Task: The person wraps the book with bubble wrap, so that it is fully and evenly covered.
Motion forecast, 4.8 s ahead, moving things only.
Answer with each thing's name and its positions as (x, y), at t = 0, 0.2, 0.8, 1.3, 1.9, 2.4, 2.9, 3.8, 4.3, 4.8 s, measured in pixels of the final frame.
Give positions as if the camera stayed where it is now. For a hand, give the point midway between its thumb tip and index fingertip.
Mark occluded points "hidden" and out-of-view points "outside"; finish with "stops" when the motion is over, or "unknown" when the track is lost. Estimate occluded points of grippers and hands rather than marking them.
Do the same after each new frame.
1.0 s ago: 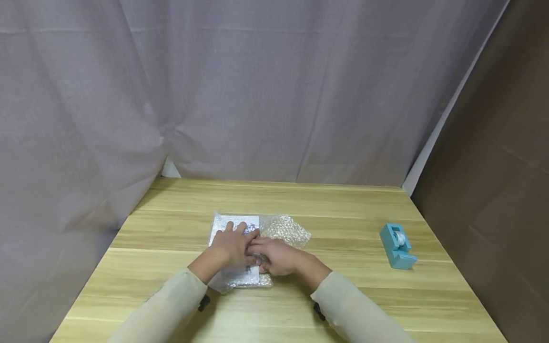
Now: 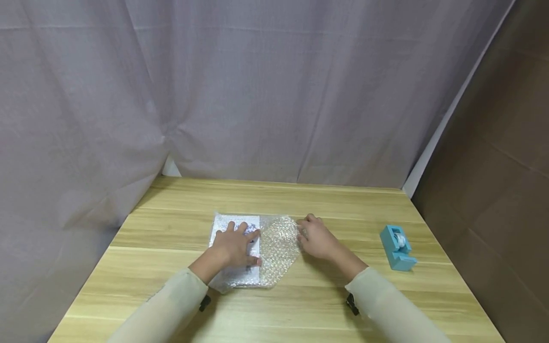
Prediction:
clear bubble wrap sheet: (256, 250) (256, 249) (256, 249) (255, 249) (253, 248) (249, 249) (246, 249) (244, 249) stops
left hand: (271, 246) (271, 246) (271, 245) (270, 245) (270, 245) (270, 245) (269, 246) (266, 244) (261, 240) (260, 224)
right hand: (306, 229) (312, 230) (315, 233) (312, 222) (302, 215) (293, 215) (285, 216) (279, 218) (277, 219) (274, 219)

